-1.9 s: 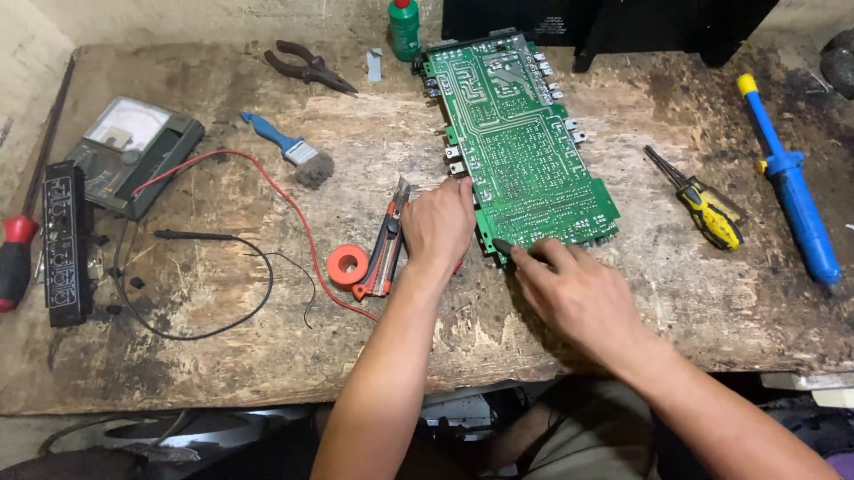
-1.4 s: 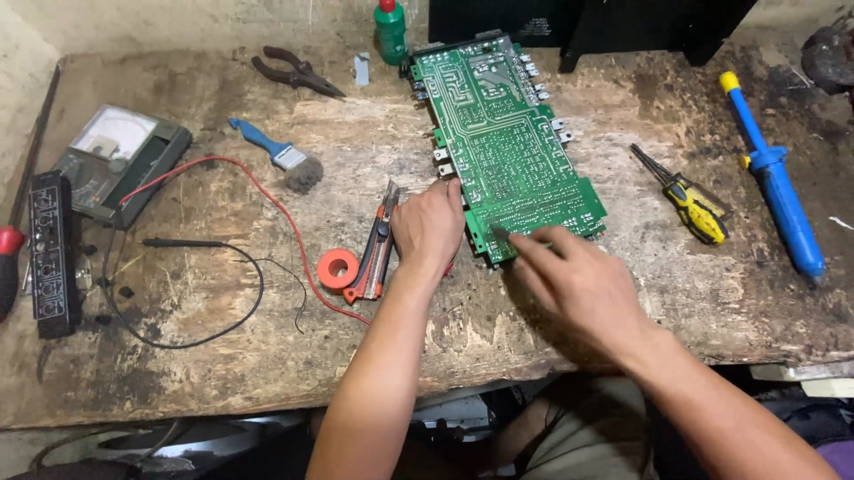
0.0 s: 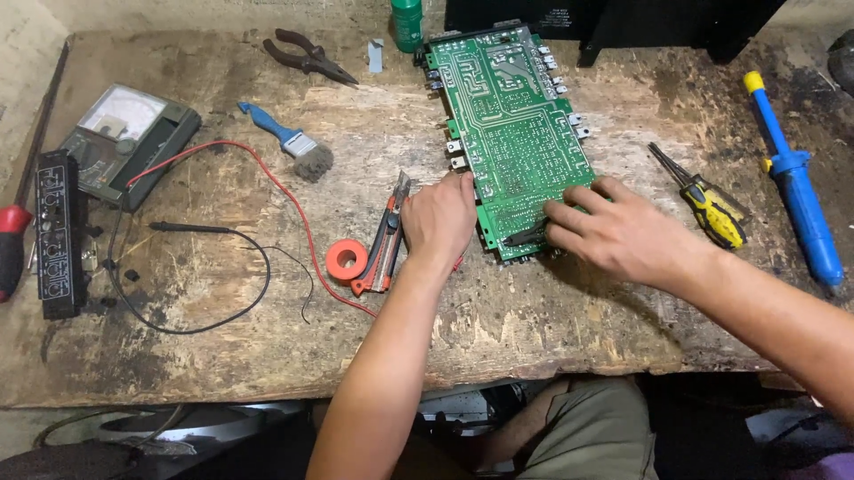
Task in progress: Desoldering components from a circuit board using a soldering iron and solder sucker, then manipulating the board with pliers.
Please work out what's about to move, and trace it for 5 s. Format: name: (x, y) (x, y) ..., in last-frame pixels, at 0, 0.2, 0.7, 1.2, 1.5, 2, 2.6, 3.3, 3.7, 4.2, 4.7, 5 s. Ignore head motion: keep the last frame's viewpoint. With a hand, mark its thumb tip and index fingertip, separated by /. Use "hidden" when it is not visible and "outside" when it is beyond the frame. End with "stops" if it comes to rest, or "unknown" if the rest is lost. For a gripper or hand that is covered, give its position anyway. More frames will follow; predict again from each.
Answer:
orange-handled soldering iron: hidden hidden hidden hidden hidden hidden hidden outside outside outside (766, 124) (628, 173)
yellow-handled cutting pliers: (536, 235) (535, 235) (532, 229) (528, 232) (528, 229) (525, 231) (688, 183) (689, 204) stops
left hand: (473, 181)/(465, 205) (475, 180)/(465, 206) (472, 181)/(464, 205) (470, 181)/(464, 207) (470, 179)/(464, 204) (469, 180)/(462, 205) (466, 170)/(465, 200) (480, 169)/(462, 191) (474, 171)/(457, 193) (476, 169)/(463, 190) (473, 163)/(461, 186) (505, 197)/(494, 197)
right hand: (577, 241)/(560, 233) (577, 239)/(561, 229) (570, 233)/(554, 221) (574, 243)/(552, 231) (568, 235)/(551, 220) (566, 239)/(548, 227) (681, 194)/(704, 193) unknown

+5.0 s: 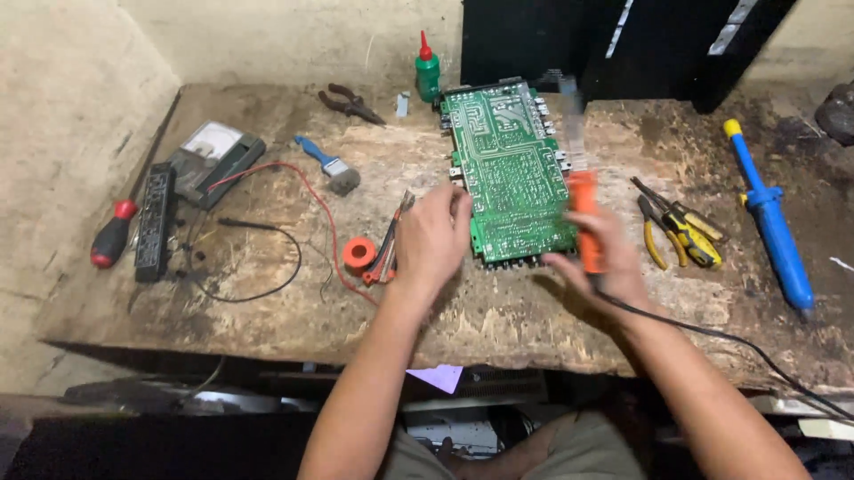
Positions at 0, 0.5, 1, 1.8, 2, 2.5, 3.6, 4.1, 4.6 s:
orange-handled soldering iron: (582, 193) (505, 218) (506, 223) (522, 228) (520, 228) (521, 228) (612, 245) stops
left hand: (472, 202)/(467, 204) (494, 277)/(477, 257) (501, 273)/(481, 253) (507, 278)/(492, 258) (507, 279)/(495, 261) (503, 280)/(493, 264) (512, 287)/(487, 265) stops
right hand: (541, 261)/(567, 212) (503, 272)/(498, 237) (505, 270)/(504, 246) (520, 262)/(515, 250) (519, 262)/(514, 249) (521, 262)/(515, 251) (644, 232)/(624, 229) stops

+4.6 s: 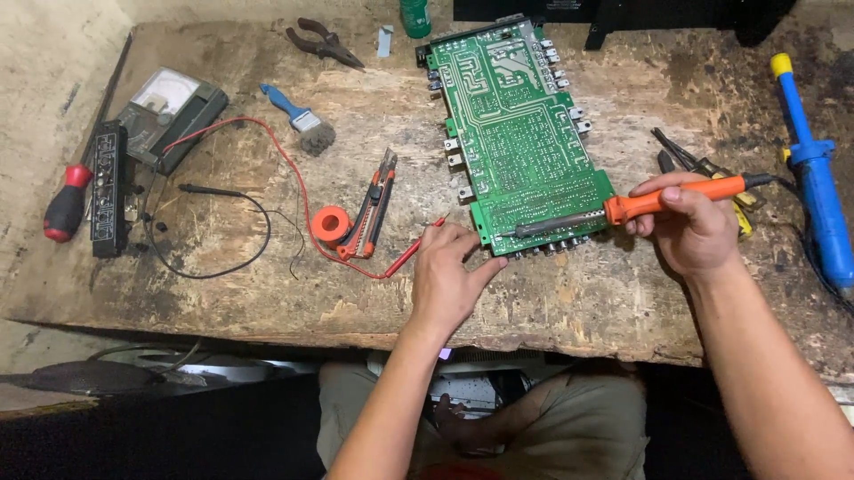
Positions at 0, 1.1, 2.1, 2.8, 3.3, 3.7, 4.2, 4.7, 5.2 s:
green circuit board: (514, 133) (515, 136) (506, 156) (501, 162) (474, 235) (467, 239) (468, 241) stops
orange-handled soldering iron: (622, 209) (620, 208) (606, 229) (615, 226) (593, 293) (559, 329) (555, 341) (554, 360) (560, 367)
left hand: (507, 260)/(482, 234) (505, 260)/(482, 239) (491, 286)/(469, 268) (471, 290)/(459, 270) (446, 379)/(424, 357) (442, 380)/(422, 355) (442, 380)/(422, 364) (444, 375)/(422, 358) (445, 387)/(423, 366)
right hand: (664, 195)/(640, 192) (659, 193)/(636, 190) (644, 210)/(623, 209) (668, 216)/(636, 206) (649, 292)/(612, 283) (606, 329)/(575, 313) (599, 346)/(571, 331) (592, 374)/(570, 355) (604, 381)/(583, 359)

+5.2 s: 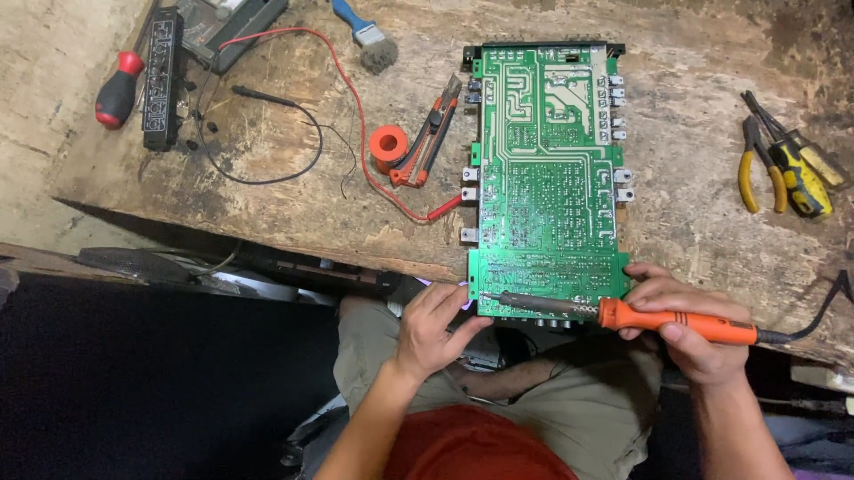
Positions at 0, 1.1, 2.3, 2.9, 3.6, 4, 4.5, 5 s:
green circuit board: (547, 179) (515, 193) (505, 205) stops
orange-handled soldering iron: (617, 315) (552, 333) (533, 356) (532, 361) (540, 337) stops
left hand: (491, 319)/(471, 298) (431, 314)/(426, 286) (419, 333)/(420, 304) (420, 334)/(422, 308) (420, 332)/(423, 299) (421, 333)/(428, 302) (423, 338)/(423, 302) (419, 319)/(430, 300)
right hand: (665, 331)/(643, 310) (589, 354)/(573, 331) (569, 380)/(556, 357) (568, 383)/(553, 361) (582, 353)/(569, 333) (584, 350)/(571, 326) stops

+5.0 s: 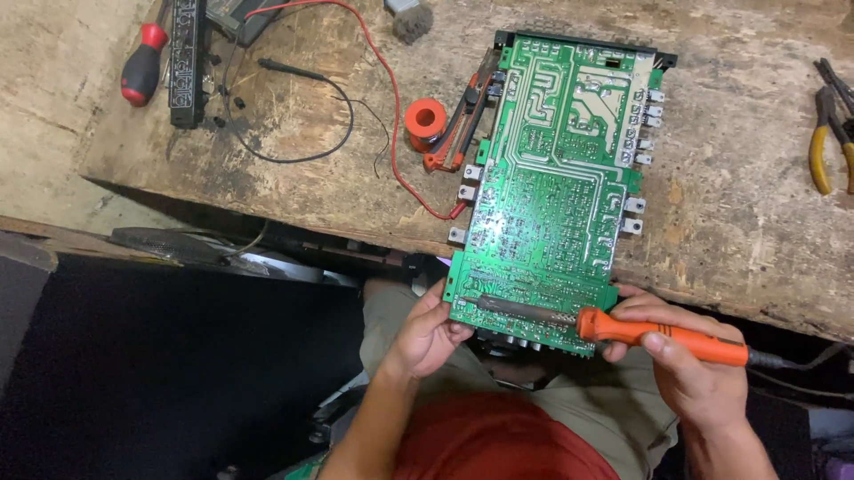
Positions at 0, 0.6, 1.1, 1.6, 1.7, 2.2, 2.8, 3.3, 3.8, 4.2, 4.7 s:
orange-handled soldering iron: (596, 325) (598, 327) (594, 329) (592, 327) (593, 328) (591, 330) (598, 332) (596, 335) (592, 332) (620, 324) (564, 309)
left hand: (454, 304)/(465, 284) (453, 303)/(460, 286) (451, 306)/(466, 299) (453, 305)/(460, 295) (452, 304)/(465, 293) (453, 301)/(463, 294) (450, 303)/(463, 293) (450, 307)/(464, 294) (455, 305)/(451, 304) (422, 296)/(436, 292) (412, 301)/(420, 289)
right hand: (646, 341)/(627, 311) (646, 342)/(625, 312) (640, 343)/(617, 314) (639, 345)/(619, 312) (638, 345)/(619, 312) (637, 348)/(616, 319) (646, 351)/(632, 322) (646, 353)/(631, 333) (642, 350)/(629, 327) (679, 361)/(650, 334) (543, 351)/(554, 336)

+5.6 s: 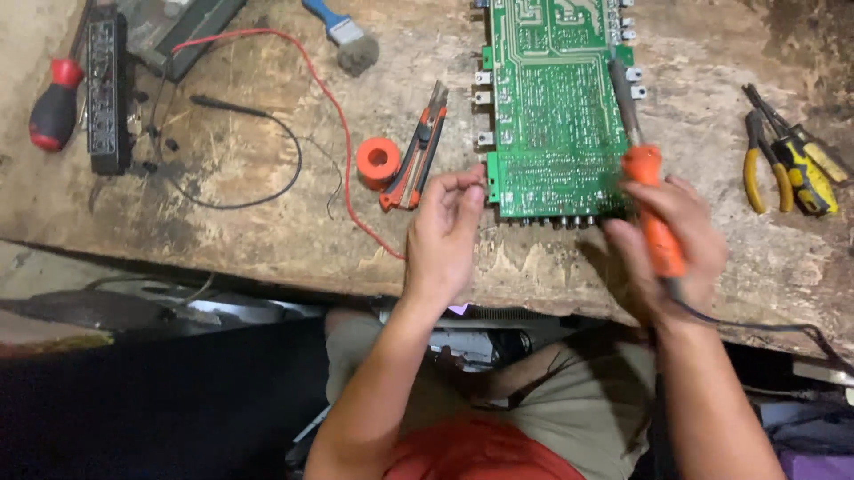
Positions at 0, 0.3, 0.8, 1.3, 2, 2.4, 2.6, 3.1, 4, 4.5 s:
orange-handled soldering iron: (643, 168) (674, 157) (834, 119) outside hidden hidden hidden hidden outside hidden
small metal electronic component: (476, 185) (465, 157) (463, 155) (461, 153) (532, 97) (587, 53) (601, 43) (597, 61) (603, 72) (457, 9)
left hand: (477, 198)/(476, 181) (463, 168)/(460, 149) (467, 170)/(457, 152) (455, 160)/(449, 139) (467, 167)/(459, 161) (575, 46)/(562, 51) (594, 41)/(587, 45) (590, 62)/(580, 68) (595, 72)/(601, 57) (444, 15)/(440, 16)
right hand: (611, 224)/(632, 195) (737, 196)/(707, 177) (842, 190)/(806, 176) outside outside (596, 72)/(577, 64) (615, 53)/(596, 71) (605, 72)/(597, 79) (605, 84)/(612, 78) (669, 82)/(699, 62)

